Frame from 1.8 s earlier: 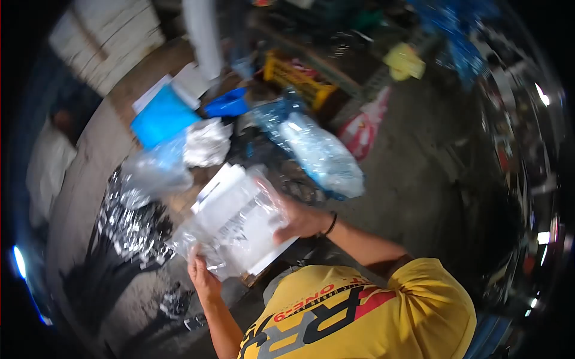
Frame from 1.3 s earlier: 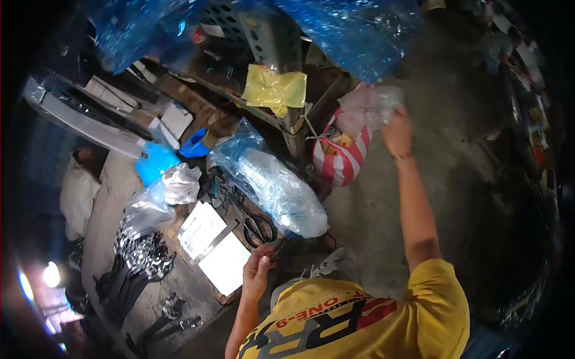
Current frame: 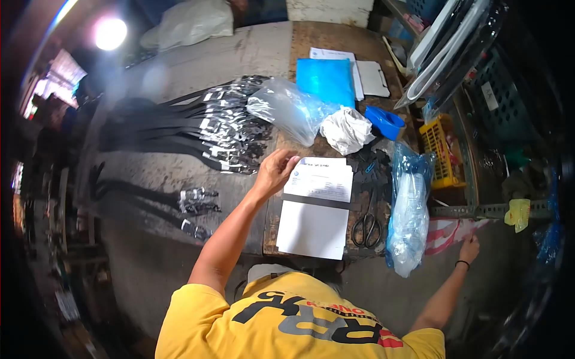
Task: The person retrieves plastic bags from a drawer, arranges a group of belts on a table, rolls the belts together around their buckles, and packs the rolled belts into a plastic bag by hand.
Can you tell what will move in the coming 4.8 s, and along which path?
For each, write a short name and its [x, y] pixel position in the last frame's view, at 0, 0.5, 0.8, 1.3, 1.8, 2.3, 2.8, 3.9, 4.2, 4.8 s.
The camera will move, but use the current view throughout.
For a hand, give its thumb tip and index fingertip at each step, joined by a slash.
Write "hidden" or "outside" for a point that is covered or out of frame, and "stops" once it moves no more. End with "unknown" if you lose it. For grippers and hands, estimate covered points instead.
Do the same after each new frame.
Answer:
bundle of white wrapping sheets: [347, 130] [346, 126] [363, 119] [354, 130] [356, 131] [344, 133] stops
white wrapping sheet: hidden hidden hidden [337, 100] [344, 72] [311, 50] [294, 163] [182, 233] [170, 227] [171, 211]
left hand: [298, 160]/[295, 155] [337, 150]/[336, 117] [346, 135]/[345, 120] [327, 86]/[326, 92] [344, 48]/[338, 48] [321, 21]/[326, 31] [257, 154]/[270, 143] [175, 227]/[182, 223] [162, 213]/[169, 209] [164, 212]/[164, 205]
right hand: [465, 232]/[468, 238] [357, 133]/[364, 120] [382, 118]/[383, 116] [389, 132]/[396, 129] [339, 146]/[340, 134] [318, 70]/[350, 50] [321, 157]/[328, 143] [209, 233]/[217, 219] [175, 224]/[179, 217] [175, 222]/[183, 209]

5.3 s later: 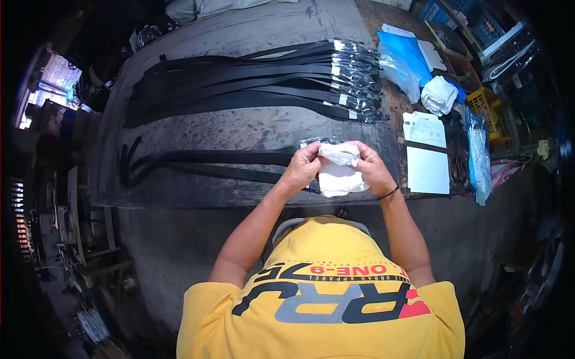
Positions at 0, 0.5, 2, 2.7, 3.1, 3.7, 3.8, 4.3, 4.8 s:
white wrapping sheet: [341, 168] [338, 171] [315, 128] [286, 141] [292, 127] [341, 110] [360, 110] [359, 86] [344, 95]
white wrapping sheet: hidden hidden hidden hidden hidden [359, 113] [377, 114] [428, 105] [424, 72]
left hand: [326, 158]/[332, 149] [330, 165]/[330, 159] [304, 137]/[303, 137] [295, 145]/[292, 144] [304, 154]/[294, 152] [336, 111]/[341, 115] [339, 105]/[344, 100] [325, 79]/[327, 74] [331, 82]/[330, 79]
right hand: [348, 161]/[339, 148] [356, 164]/[348, 142] [345, 143]/[344, 143] [317, 168]/[323, 168] [301, 145]/[308, 146] [387, 125]/[385, 123] [405, 121]/[402, 119] [447, 86]/[446, 88] [441, 62]/[451, 59]

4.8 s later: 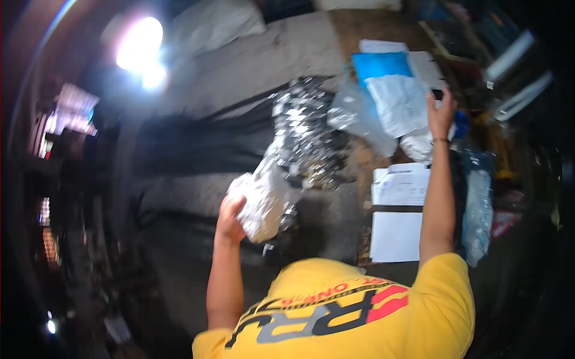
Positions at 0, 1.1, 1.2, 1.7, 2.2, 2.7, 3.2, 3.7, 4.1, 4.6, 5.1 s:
white wrapping sheet: [261, 199] [260, 229] [258, 234] [250, 229] [265, 215] [271, 228] [276, 228] [274, 221] [280, 224] [290, 246] outside
left hand: [239, 195]/[250, 179] [190, 233]/[194, 233] [188, 235]/[191, 233] [196, 243]/[196, 211] [222, 240]/[226, 229] [235, 252]/[243, 246] [232, 242]/[241, 232] [240, 240]/[240, 235] [237, 252]/[248, 239] [241, 276]/[241, 268] [180, 339]/[186, 341]
right hand: [428, 94]/[443, 86] [251, 242]/[244, 254] [245, 255]/[237, 261] [226, 258]/[228, 235] [242, 244]/[239, 237] [240, 237]/[231, 226] [250, 249]/[248, 246] [249, 252]/[249, 227] [262, 251]/[250, 251] [257, 279]/[250, 271] [198, 357]/[189, 358]

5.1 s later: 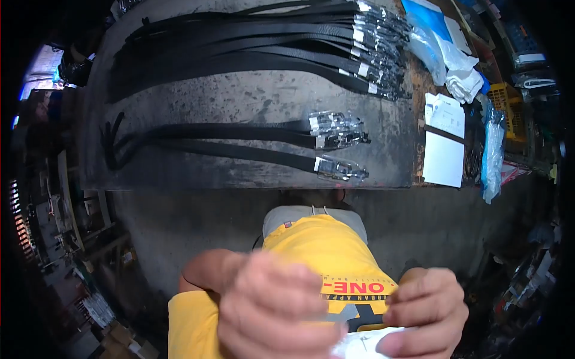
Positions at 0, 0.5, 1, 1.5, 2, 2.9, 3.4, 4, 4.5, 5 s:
white wrapping sheet: [367, 345] [355, 343] [355, 343] [355, 343] [355, 343] [355, 343] [355, 343] [261, 157] [273, 164] [264, 168]
small bunch of black belts: [243, 142] [239, 139] [238, 138] [239, 141] [221, 147] [212, 157] [209, 174] [200, 170] [214, 170] [211, 169]
left hand: [309, 337]/[324, 334] [303, 167]/[316, 122] [313, 157]/[307, 134] [317, 159]/[308, 151] [319, 167]/[315, 154] [272, 164]/[257, 144] [255, 191]/[233, 158] [230, 164]/[231, 156] [252, 172]/[257, 166] [254, 168]/[246, 159]
right hand: [382, 346]/outside [335, 185]/[335, 163] [347, 156]/[343, 146] [348, 171]/[361, 154] [305, 115]/[313, 109] [269, 146]/[273, 131] [269, 145]/[273, 131] [269, 146]/[273, 132] [269, 145]/[273, 131] [268, 155]/[269, 142]

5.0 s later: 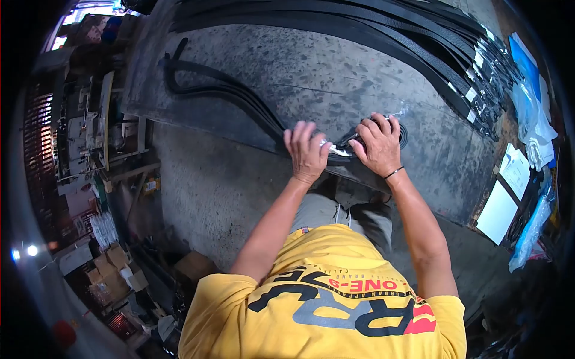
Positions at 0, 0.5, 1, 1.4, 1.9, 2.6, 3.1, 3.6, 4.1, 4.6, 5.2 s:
white wrapping sheet: [335, 149] [331, 148] [332, 152] [332, 151] [326, 144] [322, 153] [337, 160] [338, 166] stops
small bunch of black belts: [283, 133] [317, 112] [346, 117] [308, 116] [304, 122] [305, 122] [305, 128] [308, 133] [325, 126] [330, 129] [353, 126]
left hand: [333, 148]/[329, 136] [326, 102]/[296, 99] [328, 144]/[331, 135] [323, 154]/[318, 139] [305, 150]/[313, 141] [319, 157]/[322, 145] [335, 166]/[336, 158] [326, 158]/[318, 146] [330, 154]/[328, 143] [331, 156]/[331, 143] [353, 119]/[353, 95]
right hand: [355, 141]/[361, 128] [354, 148]/[357, 134] [353, 147]/[357, 133] [353, 137]/[359, 124] [352, 135]/[358, 122] [352, 135]/[359, 123] [352, 136]/[359, 124] [352, 151]/[355, 137] [353, 153]/[356, 139] stops

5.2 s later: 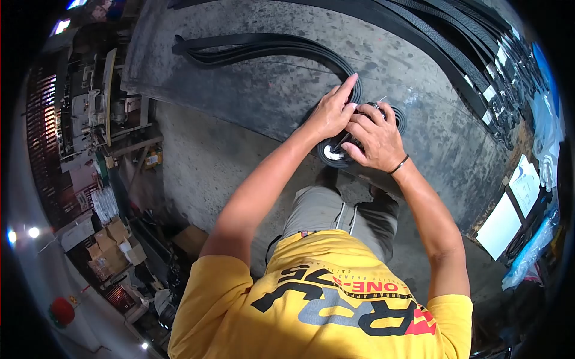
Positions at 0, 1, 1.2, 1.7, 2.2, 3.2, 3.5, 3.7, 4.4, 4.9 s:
white wrapping sheet: [332, 154] [334, 154] [343, 142] [367, 110] [389, 80] hidden hidden hidden [287, 112] [349, 167]
small bunch of black belts: [350, 112] [367, 126] [363, 113] [346, 120] [368, 111] [306, 98] [306, 101] [306, 101] [312, 123] [364, 199]
left hand: [352, 104]/[353, 77] [370, 109]/[379, 98] [350, 112]/[348, 88] [329, 96]/[337, 80] [338, 127]/[330, 95] [294, 78]/[295, 60] [294, 78]/[299, 62] [294, 78]/[298, 62] [270, 134]/[271, 137] [342, 179]/[336, 160]
right hand: [350, 144]/[350, 125] [386, 148]/[408, 140] [373, 111]/[399, 100] [338, 103]/[345, 73] [388, 127]/[400, 121] [317, 54]/[316, 43] [342, 101]/[340, 69] [339, 116]/[340, 70] [347, 139]/[351, 96] [383, 227]/[411, 197]

